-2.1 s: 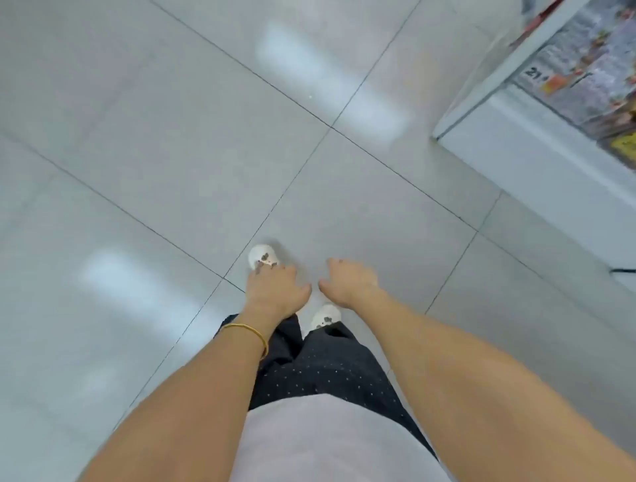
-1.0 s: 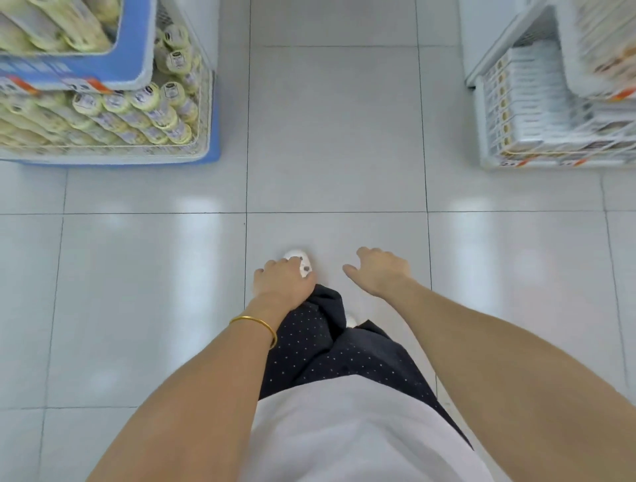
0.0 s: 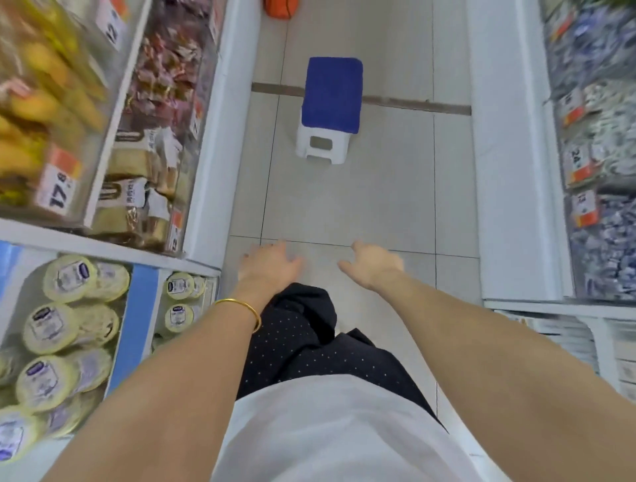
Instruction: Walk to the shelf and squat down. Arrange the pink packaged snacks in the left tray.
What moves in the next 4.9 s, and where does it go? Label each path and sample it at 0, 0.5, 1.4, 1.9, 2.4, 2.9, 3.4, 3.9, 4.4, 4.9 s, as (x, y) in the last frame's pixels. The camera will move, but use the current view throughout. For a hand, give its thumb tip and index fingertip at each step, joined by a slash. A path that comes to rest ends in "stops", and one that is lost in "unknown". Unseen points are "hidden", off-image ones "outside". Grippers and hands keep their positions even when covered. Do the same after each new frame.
clear tray of red-pink snack packets: (162, 91) (162, 91) (162, 91) (162, 91) (162, 91) (162, 91) (167, 84) (182, 85) stops
clear tray of purple-pink snack packets: (189, 22) (189, 22) (189, 22) (189, 22) (189, 22) (189, 22) (189, 22) (189, 22) (189, 22) outside
left hand: (295, 256)/(285, 251) (263, 66)/(254, 73) outside (187, 18)/(182, 34) (198, 51)/(195, 60) (201, 70)/(195, 77) (197, 61)/(196, 69) (221, 68)/(215, 73) (214, 16)/(209, 23) (211, 15)/(206, 22)
right hand: (344, 258)/(355, 254) (306, 64)/(318, 71) outside (200, 2)/(197, 5) (200, 20)/(200, 24) (211, 68)/(204, 57) (201, 61)/(202, 53) (224, 62)/(222, 59) (213, 9)/(211, 3) (212, 2)/(209, 5)

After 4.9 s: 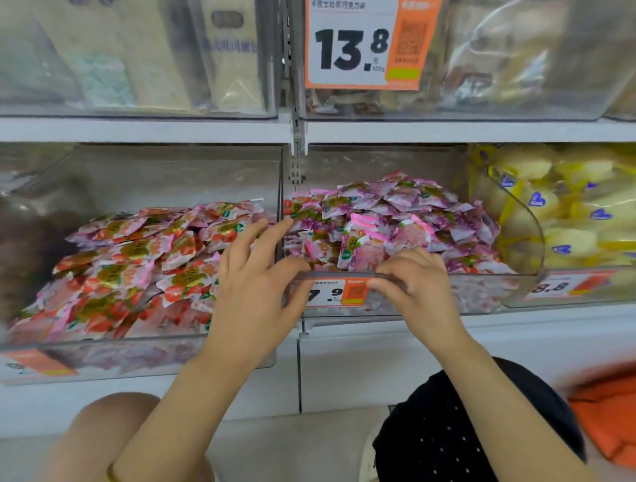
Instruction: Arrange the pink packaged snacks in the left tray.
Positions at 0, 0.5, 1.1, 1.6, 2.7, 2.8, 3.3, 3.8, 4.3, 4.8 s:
clear tray of purple-pink snack packets: (407, 238) (411, 241) (411, 254) (419, 258) stops
bunch of pink grape jelly packets: hidden hidden hidden hidden hidden hidden hidden hidden (324, 266) (323, 244)
left hand: (310, 281)/(307, 279) (306, 273)/(307, 276) (307, 325)/(301, 333) (297, 241)/(286, 200) (272, 225)/(285, 204) (271, 226)/(282, 206) (266, 239)/(278, 220) (269, 238)/(279, 221) (267, 238)/(275, 220) (285, 231)/(291, 228)
right hand: (367, 277)/(374, 277) (373, 278)/(382, 280) (372, 334)/(387, 327) (323, 219)/(318, 218) (302, 269)/(312, 251) (302, 281)/(307, 248) (301, 298)/(309, 248) (300, 307)/(312, 254) (313, 282)/(312, 253) (345, 234)/(311, 226)

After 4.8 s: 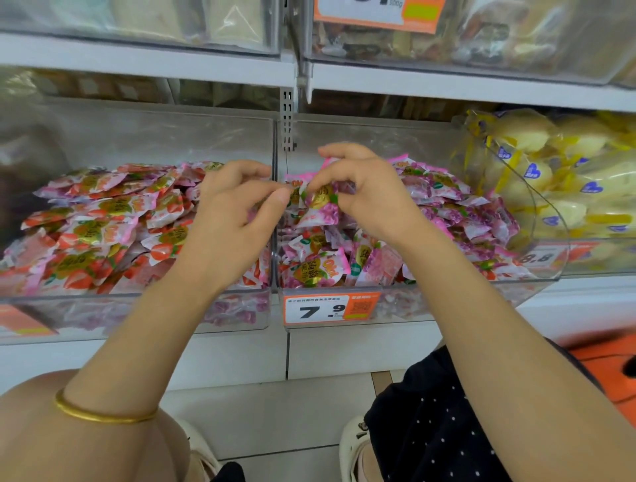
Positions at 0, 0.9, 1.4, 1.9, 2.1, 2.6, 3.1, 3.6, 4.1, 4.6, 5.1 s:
bunch of pink grape jelly packets: (321, 206) (335, 183) (190, 171) (134, 163) (163, 169) (179, 164) (189, 160) (194, 162) (198, 174) (199, 165) (194, 173)
left hand: (285, 186)/(289, 187) (262, 165)/(254, 163) (180, 181)/(189, 175) (74, 182)/(90, 169) (126, 185)/(114, 164) (141, 197)/(138, 174) (163, 200)/(151, 179) (182, 204)/(184, 183) (135, 168)/(132, 149) (158, 144)/(163, 154) (146, 177)/(150, 183)
right hand: (344, 197)/(310, 187) (333, 154)/(316, 159) (168, 154)/(186, 121) (120, 147)/(127, 155) (155, 145)/(163, 149) (179, 139)/(180, 141) (189, 137)/(189, 142) (191, 140)/(192, 149) (185, 147)/(205, 171) (183, 129)/(213, 165) (183, 146)/(208, 174)

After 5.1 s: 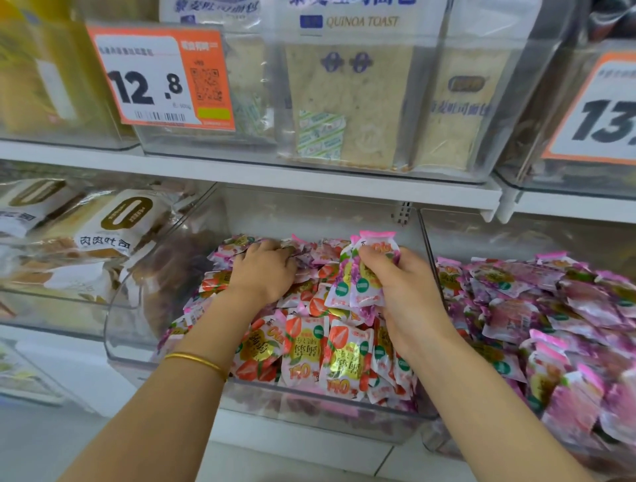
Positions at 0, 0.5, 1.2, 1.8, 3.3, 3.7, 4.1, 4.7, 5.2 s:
bunch of pink grape jelly packets: (362, 271) (296, 232) (263, 236) (241, 247) stops
left hand: (295, 253)/(291, 255) (247, 262)/(247, 254) (226, 267)/(237, 235) (208, 270)/(219, 227) (239, 343)/(243, 344) (305, 327)/(309, 323) (305, 315)/(308, 289) (328, 319)/(328, 304) (260, 294)/(256, 264)
right hand: (356, 245)/(363, 266) (288, 215)/(292, 221) (251, 220)/(258, 222) (242, 267)/(255, 243) (258, 295)/(251, 299) (308, 283)/(301, 284) (305, 303)/(291, 293) (319, 326)/(323, 289) (343, 291)/(341, 249)

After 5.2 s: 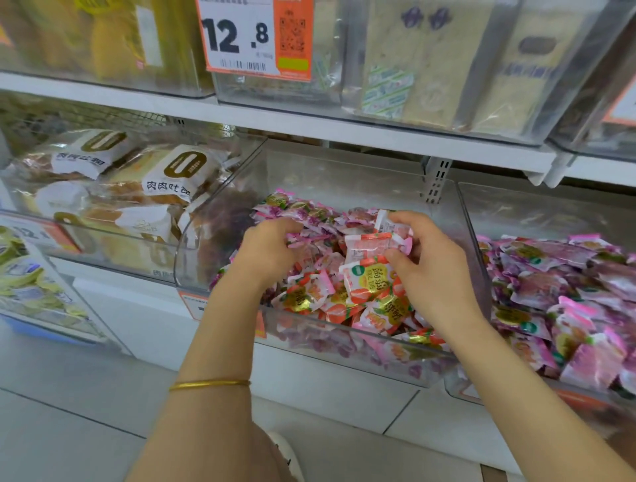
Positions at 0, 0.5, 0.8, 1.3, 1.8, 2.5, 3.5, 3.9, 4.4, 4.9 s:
bunch of pink strawberry jelly packets: hidden (311, 285) (305, 252) (370, 245) (430, 249) (593, 283) (475, 240) (500, 234) (525, 248) (471, 277)
left hand: (305, 247)/(301, 221) (310, 302)/(306, 262) (319, 247)/(296, 251) (386, 233)/(377, 223) (373, 266)/(370, 260) (575, 256)/(550, 244) (478, 227)/(470, 222) (474, 228)/(470, 221) stops
right hand: (387, 246)/(387, 207) (388, 246)/(388, 206) (398, 236)/(400, 198) (396, 207)/(399, 223) (444, 213)/(467, 228) (598, 254)/(602, 268) (467, 223)/(472, 216) (489, 216)/(492, 212) (514, 210)/(525, 210) (459, 272)/(459, 248)

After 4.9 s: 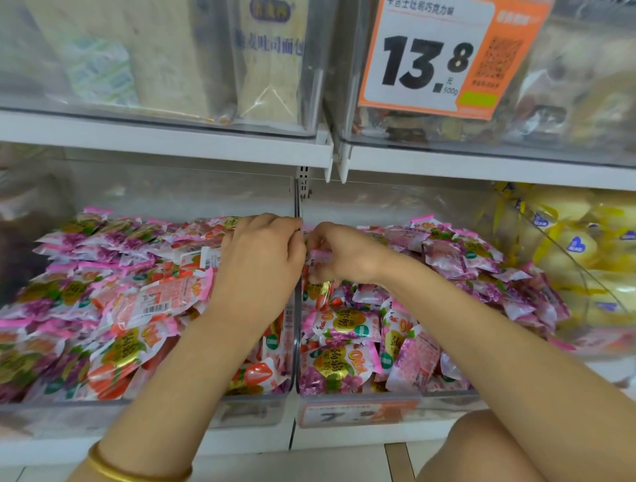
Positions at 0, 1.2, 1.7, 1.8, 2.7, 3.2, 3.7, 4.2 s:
bunch of pink strawberry jelly packets: (321, 280) (331, 314) (322, 321) (324, 318) (326, 294) (317, 290) (319, 283) hidden
pink grape jelly packets with gold labels: hidden hidden hidden hidden hidden hidden (351, 295) (379, 259)
left hand: (294, 233)/(299, 220) (295, 231)/(297, 216) (303, 236)/(302, 220) (303, 237)/(301, 223) (298, 236)/(300, 219) (298, 236)/(301, 220) (327, 244)/(329, 226) (352, 335)/(385, 315)
right hand: (306, 278)/(307, 250) (382, 321)/(353, 268) (326, 313)/(320, 299) (329, 313)/(325, 300) (320, 283)/(312, 256) (314, 282)/(317, 251) (343, 306)/(349, 280) (393, 242)/(399, 263)

